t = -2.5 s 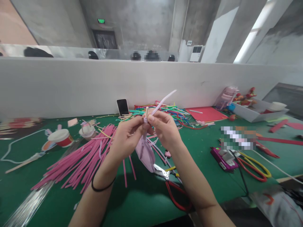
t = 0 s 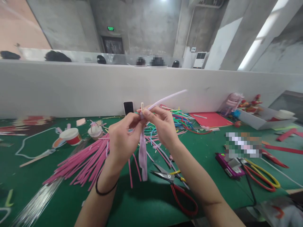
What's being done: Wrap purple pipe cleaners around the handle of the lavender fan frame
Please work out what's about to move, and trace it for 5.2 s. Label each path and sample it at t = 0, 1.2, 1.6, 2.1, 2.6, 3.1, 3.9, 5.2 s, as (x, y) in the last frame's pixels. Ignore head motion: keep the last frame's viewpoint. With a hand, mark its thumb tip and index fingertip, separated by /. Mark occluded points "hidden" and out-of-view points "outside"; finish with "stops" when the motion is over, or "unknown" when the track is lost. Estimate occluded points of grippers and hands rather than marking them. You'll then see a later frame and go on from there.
lavender fan frame: (143, 153) (144, 146) (139, 151) (145, 146) (144, 147) (144, 147) (142, 149) (139, 150)
purple pipe cleaner: (164, 98) (169, 105) (168, 105) (164, 105) (166, 102) (168, 103) (167, 103) (166, 105)
left hand: (145, 120)/(146, 121) (150, 121)/(147, 121) (146, 120)/(148, 118) (146, 119)/(146, 119) (146, 117)/(143, 118) (147, 116)/(144, 112) (146, 117)/(143, 120) (148, 118)/(149, 114)
right hand: (143, 110)/(140, 114) (146, 112)/(147, 114) (144, 111)/(144, 112) (145, 111)/(143, 112) (142, 107)/(142, 108) (141, 105)/(142, 106) (142, 108)/(140, 109) (147, 105)/(146, 106)

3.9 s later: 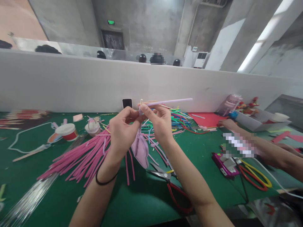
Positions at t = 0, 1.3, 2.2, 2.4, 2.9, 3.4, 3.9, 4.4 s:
lavender fan frame: (140, 147) (137, 148) (138, 144) (141, 145) (143, 154) (143, 149) (154, 165) (139, 153)
purple pipe cleaner: (168, 102) (166, 104) (164, 102) (165, 97) (161, 99) (161, 98) (167, 102) (156, 105)
left hand: (145, 115)/(142, 118) (147, 116)/(148, 113) (147, 119)/(149, 112) (148, 120)/(145, 112) (146, 117)/(146, 115) (143, 114)/(146, 112) (150, 121)/(147, 118) (141, 121)/(146, 115)
right hand: (141, 106)/(140, 107) (146, 103)/(145, 103) (145, 109)/(147, 109) (144, 107)/(147, 107) (145, 104)/(144, 106) (143, 103)/(142, 106) (143, 104)/(143, 111) (139, 107)/(139, 108)

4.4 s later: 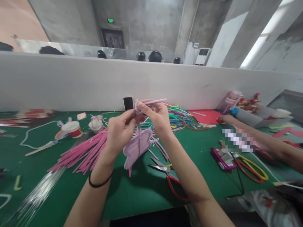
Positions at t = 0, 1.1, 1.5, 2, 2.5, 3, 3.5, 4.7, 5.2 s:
lavender fan frame: (138, 145) (141, 146) (145, 150) (143, 147) (142, 150) (140, 149) (139, 147) (145, 141) (141, 149)
purple pipe cleaner: (153, 102) (151, 94) (152, 98) (149, 104) (139, 104) (135, 107) (148, 111) (146, 102) (140, 109)
left hand: (140, 117)/(144, 111) (142, 113)/(139, 110) (145, 113)/(146, 118) (144, 115)/(145, 112) (139, 112)/(139, 102) (139, 116)/(142, 108) (141, 114)/(138, 110) (143, 116)/(138, 117) (142, 118)/(142, 118)
right hand: (137, 103)/(137, 105) (136, 98)/(136, 103) (140, 100)/(138, 103) (138, 105)/(144, 106) (137, 103)/(138, 104) (128, 108)/(141, 108) (140, 105)/(141, 111) (128, 105)/(139, 108) (137, 109)/(135, 109)

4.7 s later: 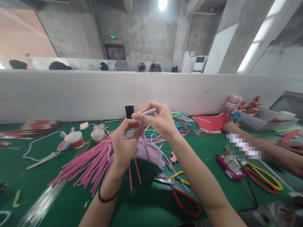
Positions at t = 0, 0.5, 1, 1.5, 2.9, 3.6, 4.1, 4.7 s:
lavender fan frame: (148, 151) (144, 160) (149, 147) (143, 154) (145, 156) (143, 162) (135, 180) (130, 187)
purple pipe cleaner: (147, 112) (142, 119) (146, 114) (143, 122) (142, 118) (142, 120) (144, 126) (140, 128)
left hand: (145, 126)/(140, 127) (144, 128)/(144, 127) (146, 128)/(144, 125) (146, 129)/(146, 126) (145, 126)/(141, 123) (146, 129)/(144, 127) (147, 136)/(148, 138) (141, 133)/(144, 133)
right hand: (131, 117)/(141, 118) (139, 120)/(137, 119) (132, 120)/(141, 117) (141, 119)/(142, 118) (141, 114)/(143, 116) (142, 115)/(143, 117) (145, 122)/(147, 123) (138, 121)/(140, 121)

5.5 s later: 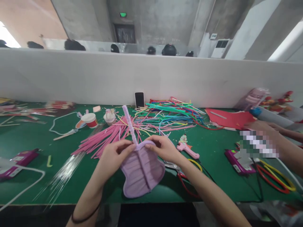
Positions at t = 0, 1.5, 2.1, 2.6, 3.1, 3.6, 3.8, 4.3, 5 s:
lavender fan frame: (142, 167) (145, 160) (145, 157) (145, 159) stops
purple pipe cleaner: hidden (166, 125) (185, 126) (192, 143) (190, 169) (200, 168) (193, 175) (200, 170) (194, 177)
left hand: (138, 147)/(137, 148) (144, 141)/(144, 142) (141, 136)/(141, 137) (142, 137)/(142, 138) (143, 138)/(144, 139) (145, 139)/(146, 140) stops
right hand: (145, 146)/(143, 144) (171, 127)/(166, 120) (171, 130)/(166, 131) (154, 138)/(151, 136) (151, 139)/(147, 139) stops

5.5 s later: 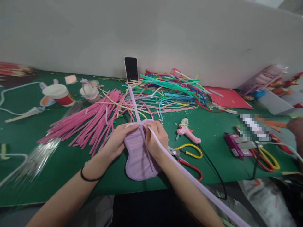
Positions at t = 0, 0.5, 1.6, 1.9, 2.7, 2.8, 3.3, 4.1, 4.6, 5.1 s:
lavender fan frame: (143, 149) (143, 149) (143, 152) (145, 151) (142, 153) (141, 152) (137, 153) (135, 168) (139, 155) (134, 168)
purple pipe cleaner: (189, 177) (203, 173) (207, 155) (83, 80) (85, 107) (83, 108) (103, 107) (132, 100) (167, 117) (171, 125)
left hand: (141, 126)/(142, 127) (141, 126)/(142, 126) (140, 126)/(141, 124) (140, 127)/(139, 125) (141, 127)/(138, 123) (140, 127)/(137, 123) (138, 127)/(135, 119) (141, 142)/(140, 122) (136, 135)/(130, 118) (141, 142)/(139, 138)
right hand: (148, 127)/(143, 128) (147, 127)/(142, 127) (141, 128)/(138, 129) (138, 126)/(138, 127) (131, 120)/(128, 120) (131, 119)/(128, 119) (134, 109)/(133, 104) (126, 124)/(134, 124) (143, 124)/(145, 130) (150, 130)/(148, 134)

